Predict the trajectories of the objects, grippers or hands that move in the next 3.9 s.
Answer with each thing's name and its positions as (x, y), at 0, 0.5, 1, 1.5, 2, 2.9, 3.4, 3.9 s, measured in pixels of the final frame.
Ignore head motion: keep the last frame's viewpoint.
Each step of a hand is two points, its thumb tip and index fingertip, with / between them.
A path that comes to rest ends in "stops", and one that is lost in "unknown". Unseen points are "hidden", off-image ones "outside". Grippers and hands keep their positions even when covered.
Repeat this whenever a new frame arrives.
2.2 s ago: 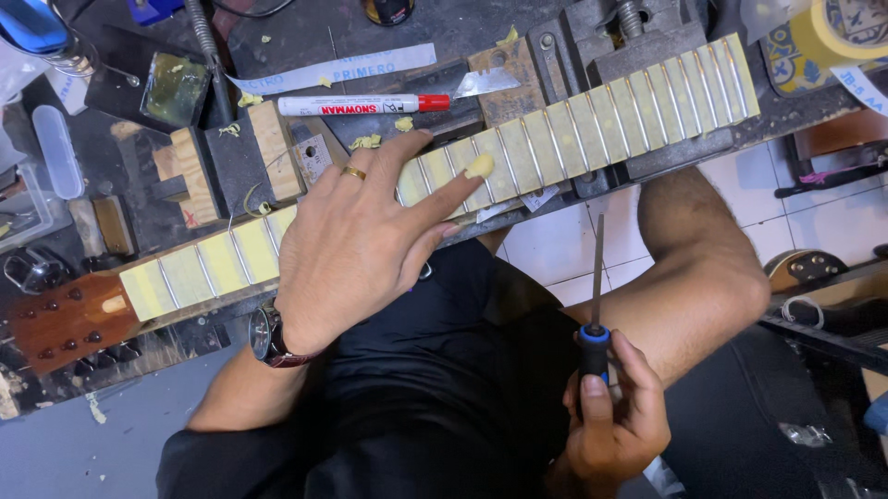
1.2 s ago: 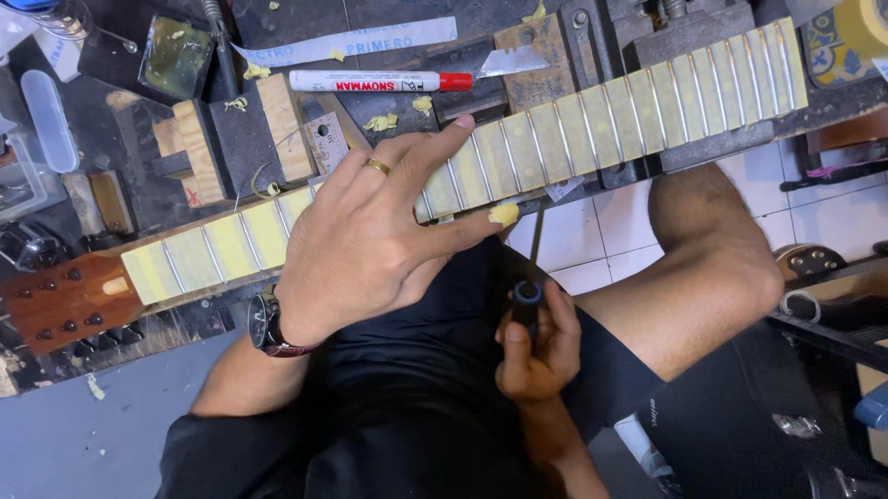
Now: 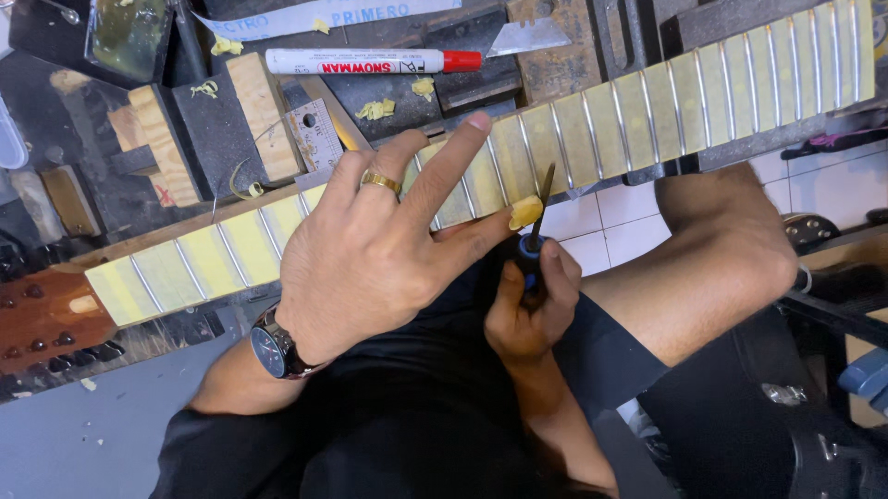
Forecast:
small metal file with black and blue handle: (531, 244) (535, 245) (532, 239) (528, 230) (533, 226) (532, 231) (567, 244) (576, 251)
left hand: (505, 216)/(486, 193) (506, 216)/(473, 196) (504, 213)/(494, 197) (494, 208)/(498, 204) (498, 209)/(499, 196) (479, 202)/(515, 196) (466, 204)/(508, 205) (458, 204)/(513, 205)
right hand: (519, 264)/(553, 248) (525, 273)/(558, 254) (521, 260)/(554, 244) (520, 259)/(555, 240) (524, 239)/(553, 228) (529, 249)/(554, 237) (547, 264)/(582, 255) (555, 272)/(592, 255)

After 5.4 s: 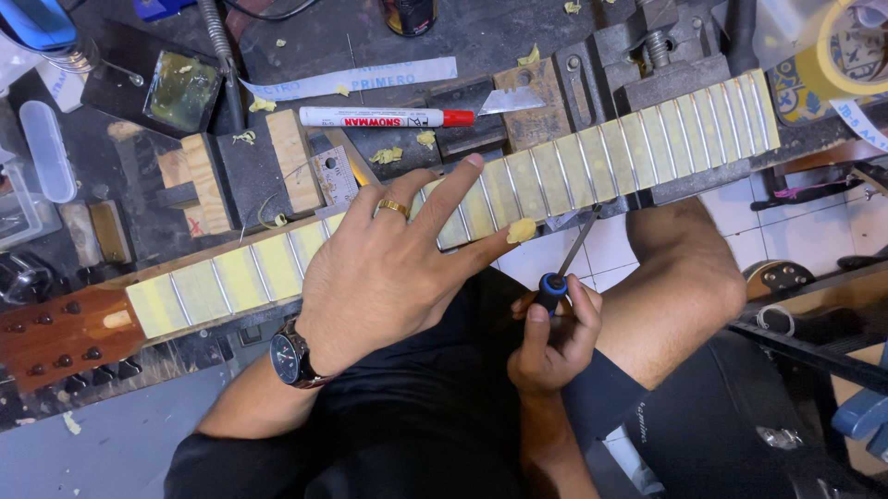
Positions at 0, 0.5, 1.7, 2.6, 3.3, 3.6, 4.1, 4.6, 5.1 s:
small metal file with black and blue handle: (555, 283) (555, 285) (555, 287) (559, 288) (558, 288) (564, 298) (537, 331) (516, 263) (513, 254)
left hand: (472, 251)/(506, 232) (473, 301)/(445, 279) (379, 247)/(280, 273) (381, 291)/(323, 210) (398, 315)/(420, 259) (436, 239)/(445, 226) (466, 249)/(468, 222) (457, 235)/(478, 233) (454, 228)/(477, 228)
right hand: (541, 308)/(567, 281) (543, 308)/(570, 281) (543, 310)/(569, 283) (548, 311)/(572, 286) (547, 312)/(572, 287) (552, 323)/(577, 296) (556, 384)/(566, 327) (529, 320)/(536, 262) (527, 318)/(534, 259)

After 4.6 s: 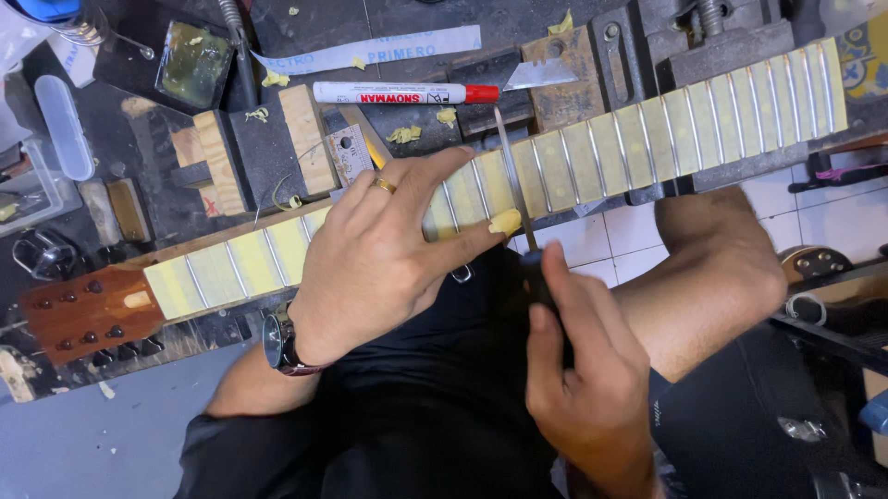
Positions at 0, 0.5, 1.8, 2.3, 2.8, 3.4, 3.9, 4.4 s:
small metal file with black and blue handle: (534, 258) (531, 248) (534, 261) (565, 277) (561, 319) (542, 308) (551, 337) (544, 298)
left hand: (472, 227)/(495, 225) (470, 219)/(494, 220) (459, 222)/(497, 221) (460, 223)/(491, 232) (422, 231)/(483, 219) (441, 232)/(492, 220) stops
right hand: (546, 318)/(555, 258) (543, 315)/(553, 255) (539, 326)/(551, 264) (568, 334)/(577, 271) (571, 376)/(588, 316) (557, 369)/(564, 312) (558, 381)/(561, 328) (551, 351)/(564, 293)

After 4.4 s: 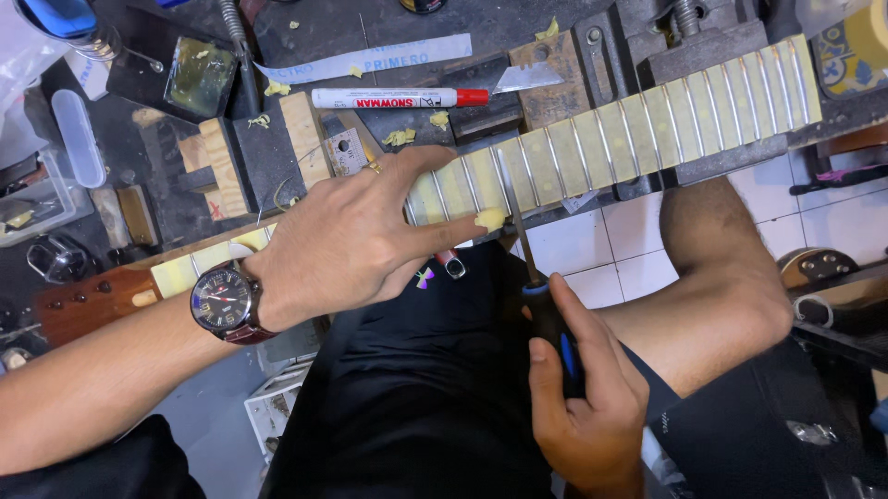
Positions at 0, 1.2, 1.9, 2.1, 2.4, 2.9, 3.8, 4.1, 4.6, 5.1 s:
small metal file with black and blue handle: (536, 286) (515, 233) (531, 286) (527, 268) (514, 223) (537, 307) (545, 321) (525, 256) (541, 316) (544, 328)
left hand: (434, 225)/(480, 214) (416, 225)/(488, 209) (411, 218)/(487, 212) (414, 228)/(483, 211) (410, 224)/(487, 210) (414, 225)/(484, 208) (421, 222)/(485, 206) (415, 223)/(477, 196) (429, 221)/(481, 202) (417, 219)/(484, 205)
right hand: (544, 338)/(555, 280) (530, 301)/(536, 251) (539, 326)/(542, 281) (533, 315)/(542, 263) (531, 286)/(531, 231) (547, 343)/(550, 295) (553, 359)/(553, 302) (542, 315)/(546, 255) (550, 363)/(553, 308) (555, 363)/(556, 309)

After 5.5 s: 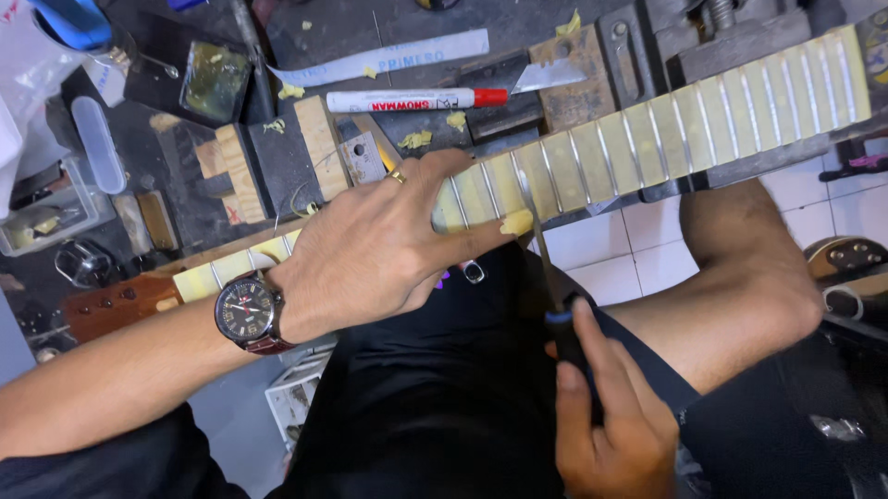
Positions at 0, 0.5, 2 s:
small metal file with black and blue handle: (558, 315) (569, 295) (566, 341)
right hand: (569, 364)/(575, 305) (585, 347)/(594, 287) (578, 386)/(578, 367)

